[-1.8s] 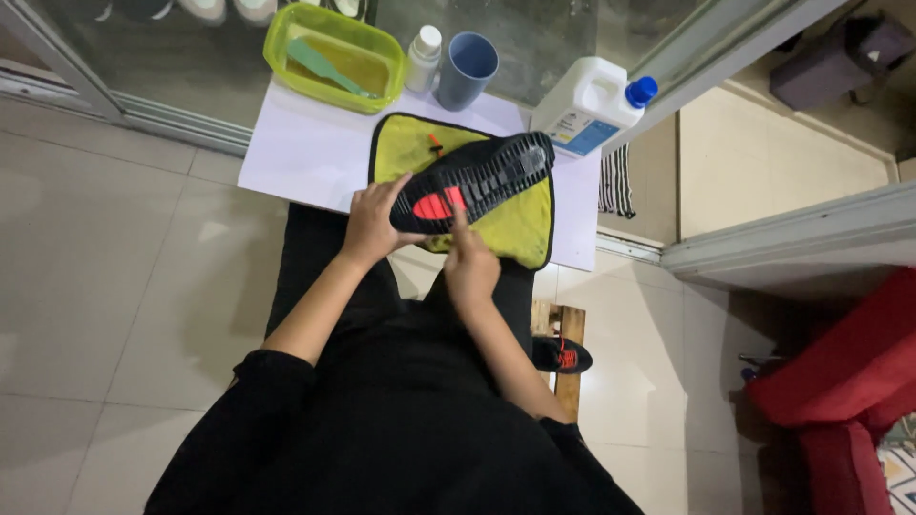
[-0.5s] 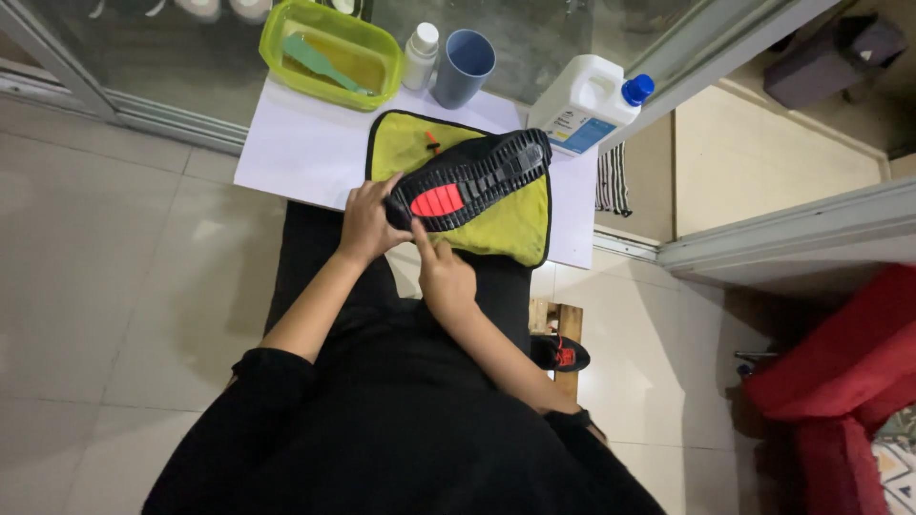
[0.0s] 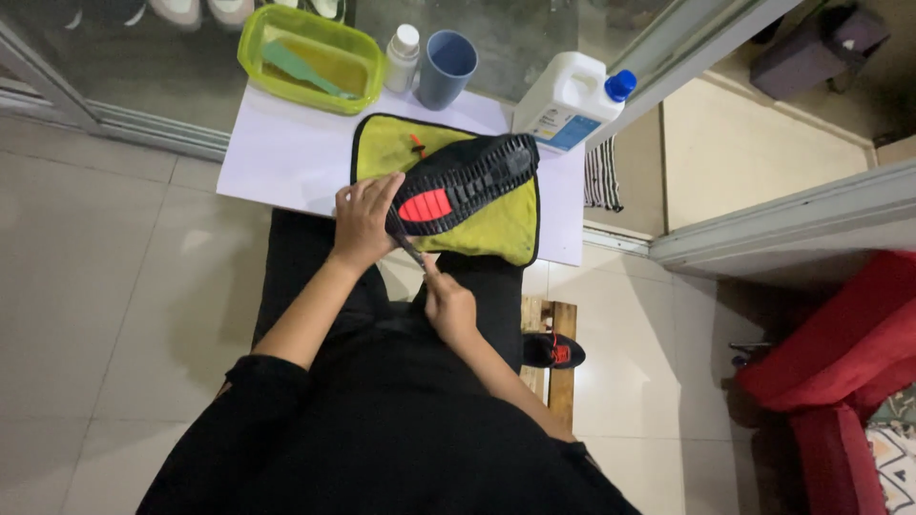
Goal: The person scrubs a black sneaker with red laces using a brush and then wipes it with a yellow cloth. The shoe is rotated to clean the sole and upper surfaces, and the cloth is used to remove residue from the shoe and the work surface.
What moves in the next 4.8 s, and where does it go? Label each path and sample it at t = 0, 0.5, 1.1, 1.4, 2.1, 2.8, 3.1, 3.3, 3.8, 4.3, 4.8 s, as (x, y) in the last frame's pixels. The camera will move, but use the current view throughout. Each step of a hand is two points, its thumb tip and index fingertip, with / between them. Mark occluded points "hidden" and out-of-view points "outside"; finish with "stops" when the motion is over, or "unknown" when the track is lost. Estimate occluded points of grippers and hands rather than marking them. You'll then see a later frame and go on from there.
small black brush: (409, 246) (464, 232) (444, 241) (444, 233) (521, 228) (511, 247) (397, 90) (333, 52) (336, 70) stops
yellow cloth with black trim: (472, 222) (472, 222) (472, 222) (472, 222) (472, 222) (472, 222) (472, 222) (472, 222) (472, 222) (472, 222) (472, 153)
left hand: (417, 239)/(403, 175) (416, 235)/(397, 173) (413, 234)/(397, 173) (420, 236)/(399, 173) (402, 199)/(433, 183) (349, 196)/(353, 145) (370, 231)/(356, 201) (384, 243)/(343, 224) (394, 226)/(392, 230) (403, 228)/(396, 223) (408, 234)/(411, 217)
right hand: (430, 281)/(425, 258) (471, 265)/(472, 241) (461, 272)/(455, 248) (454, 263)/(442, 237) (519, 260)/(530, 237) (513, 275)/(519, 251) (433, 138)/(411, 85) (372, 80)/(337, 44) (559, 270)/(600, 253) (511, 258)/(536, 264) (510, 232)/(512, 227)

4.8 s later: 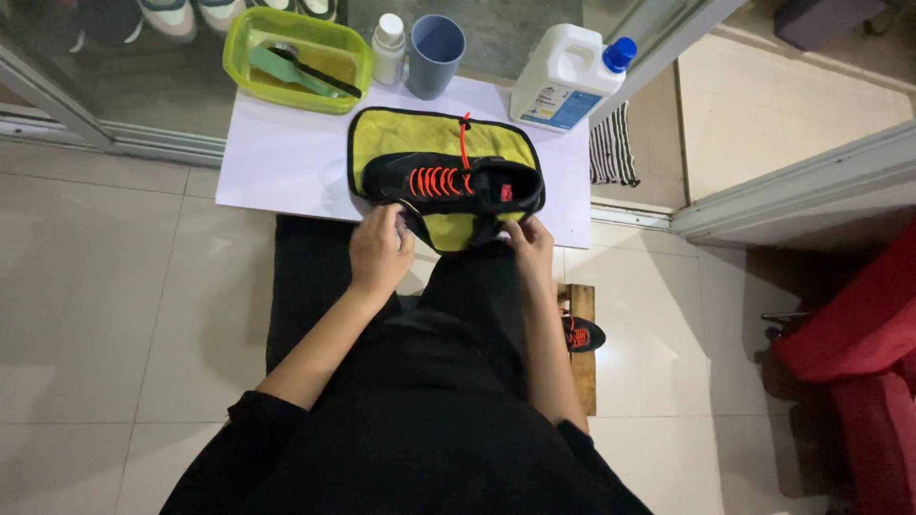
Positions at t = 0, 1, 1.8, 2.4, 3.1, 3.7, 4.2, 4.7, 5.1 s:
black sneaker with red laces: (454, 183) (463, 150) (461, 150) (464, 152) (460, 148) (460, 147) (444, 136) (461, 145) (467, 150)
yellow cloth with black trim: (441, 143) (430, 194) (427, 194) (444, 196) (439, 198) (423, 204) (433, 192) (398, 192) (426, 217)
left hand: (401, 229)/(402, 211) (454, 196)/(433, 129) (421, 204)/(435, 137) (406, 191)/(440, 147) (416, 196)/(443, 149) (422, 200)/(445, 153) (416, 203)/(420, 139) (404, 204)/(440, 160) (430, 208)/(447, 170)
right hand: (508, 218)/(510, 213) (500, 185)/(514, 178) (471, 200)/(527, 165) (545, 200)/(548, 174) (519, 179)/(523, 160) (501, 169)/(499, 158) (513, 190)/(520, 185) (462, 213)/(451, 202) (483, 194)/(480, 178)

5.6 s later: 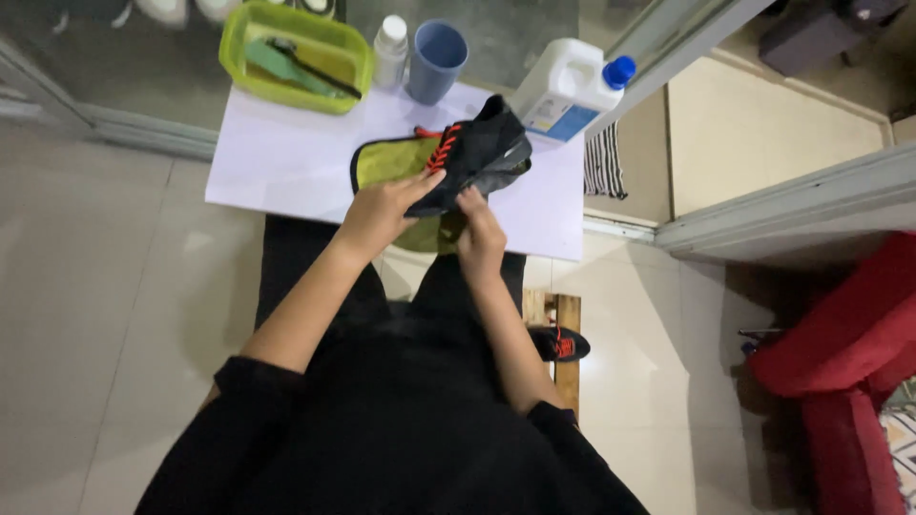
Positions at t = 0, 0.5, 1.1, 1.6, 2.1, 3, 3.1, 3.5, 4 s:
yellow cloth with black trim: (432, 225) (462, 213) (448, 229) (461, 228) (464, 222) (440, 228) (441, 228) (451, 227) (440, 227)
right hand: (473, 215)/(458, 197) (549, 189)/(555, 172) (504, 175)/(529, 167) (526, 180)/(538, 176) (548, 179)/(557, 175) (498, 199)/(504, 159) (491, 213)/(487, 175) (520, 193)/(529, 156) (486, 209)/(489, 168)

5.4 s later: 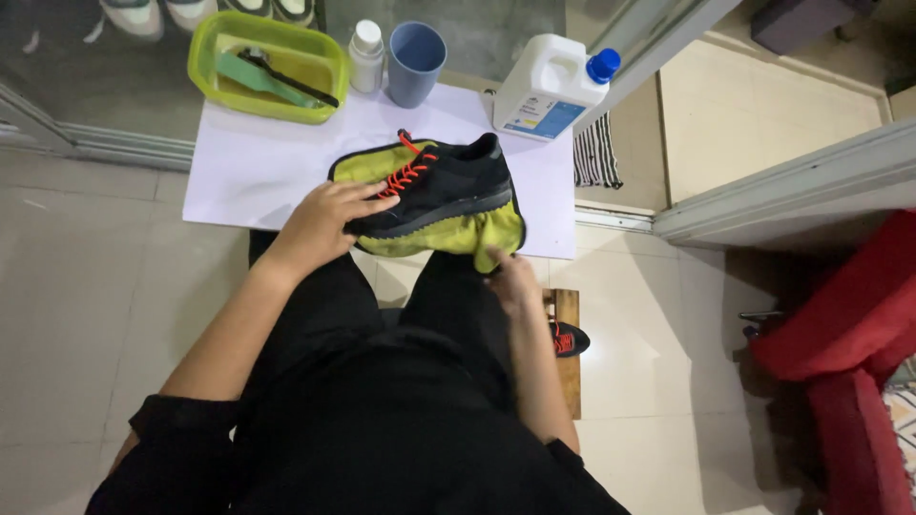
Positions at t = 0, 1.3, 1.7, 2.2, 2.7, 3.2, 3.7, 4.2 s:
black sneaker with red laces: (432, 186) (430, 181) (425, 168) (423, 152) (416, 159) (396, 156) stops
yellow cloth with black trim: (441, 233) (429, 236) (448, 219) (450, 215) (546, 322) (429, 326) (414, 290) (383, 193)
left hand: (349, 235)/(395, 202) (366, 236)/(390, 201) (379, 238)/(382, 190) (366, 221)/(376, 168) (367, 213)/(373, 142) (465, 332)/(477, 238) (344, 284)/(367, 244) (360, 177)/(375, 162)
right hand: (490, 247)/(496, 248) (488, 217)/(488, 202) (554, 252)/(541, 256) (479, 248)/(477, 257) (595, 307)/(567, 332) (478, 325)/(472, 317) (530, 287)/(517, 275) (406, 190)/(392, 158)

